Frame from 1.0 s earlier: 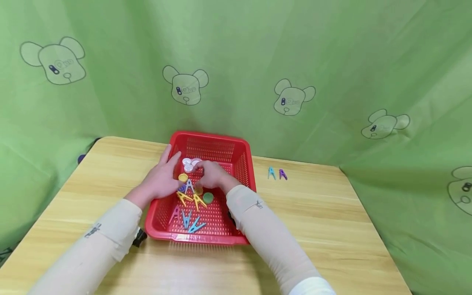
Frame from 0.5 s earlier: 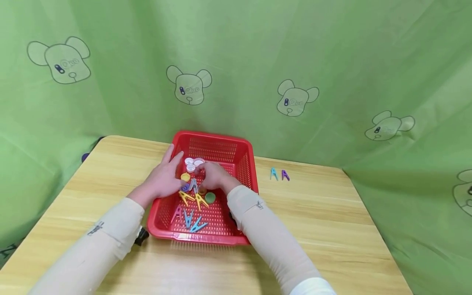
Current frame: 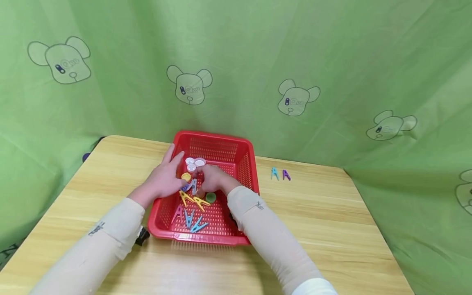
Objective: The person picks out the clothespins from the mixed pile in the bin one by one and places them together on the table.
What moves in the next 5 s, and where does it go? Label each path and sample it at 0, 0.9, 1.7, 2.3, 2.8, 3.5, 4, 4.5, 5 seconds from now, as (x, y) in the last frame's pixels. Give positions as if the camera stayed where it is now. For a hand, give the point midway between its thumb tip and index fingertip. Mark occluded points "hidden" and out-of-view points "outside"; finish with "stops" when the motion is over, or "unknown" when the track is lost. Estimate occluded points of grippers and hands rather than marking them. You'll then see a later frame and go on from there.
pale grey-blue clothespin: (194, 186) (193, 186) (194, 184) (195, 179) (197, 175) (205, 166) (214, 157) (234, 153) (256, 154)
right hand: (207, 187) (205, 186) (206, 186) (208, 182) (210, 177) (217, 167) (226, 160) (247, 157) (268, 157)

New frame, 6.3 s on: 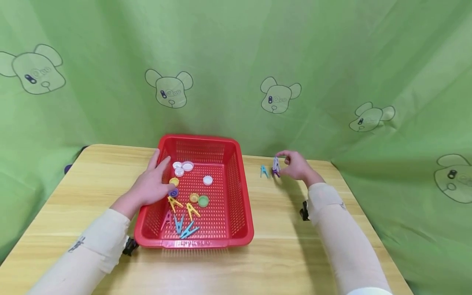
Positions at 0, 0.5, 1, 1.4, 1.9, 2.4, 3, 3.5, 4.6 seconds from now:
pale grey-blue clothespin: (276, 165) (284, 166) (286, 170) (286, 172) stops
right hand: (288, 165) (296, 167) (298, 170) (297, 172) (295, 172) (295, 172) (291, 159) (276, 154) (223, 155)

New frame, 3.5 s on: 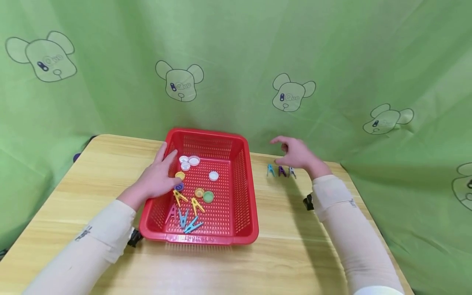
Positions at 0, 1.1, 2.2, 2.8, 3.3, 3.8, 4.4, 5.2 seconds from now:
right hand: (284, 153) (231, 151) (201, 184) (204, 196) (209, 202) (210, 204) (210, 206) (206, 202)

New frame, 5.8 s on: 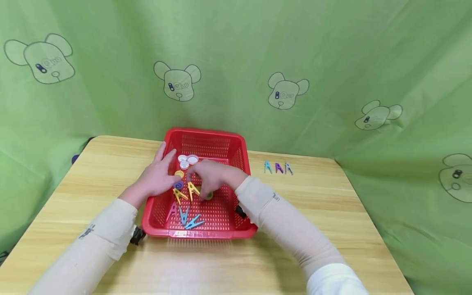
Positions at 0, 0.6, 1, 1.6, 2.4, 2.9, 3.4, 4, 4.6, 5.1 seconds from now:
yellow clothespin: (192, 190) (211, 175) (231, 171) (247, 170) (261, 172) (267, 175) (270, 177) (270, 181) stops
right hand: (206, 190) (223, 176) (244, 174) (260, 173) (273, 173) (279, 177) (282, 178) (282, 182) stops

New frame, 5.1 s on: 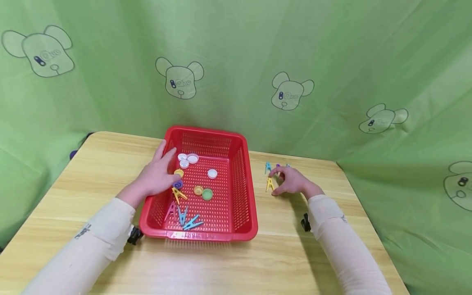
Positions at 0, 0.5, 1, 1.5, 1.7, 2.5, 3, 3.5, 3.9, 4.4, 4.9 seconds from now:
right hand: (282, 184) (284, 174) (274, 163) (249, 155) (236, 155) (201, 172) (196, 184) (193, 190) (191, 192) stops

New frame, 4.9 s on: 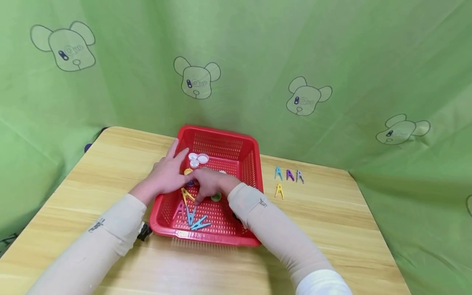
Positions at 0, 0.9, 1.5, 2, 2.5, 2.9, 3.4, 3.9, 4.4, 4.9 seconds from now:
yellow clothespin: (187, 195) (191, 186) (200, 173) (208, 162) (226, 156) (240, 155) (261, 159) (276, 165) (284, 177) (290, 184)
right hand: (200, 194) (204, 185) (214, 174) (221, 165) (239, 159) (252, 159) (274, 163) (288, 168) (297, 179) (301, 186)

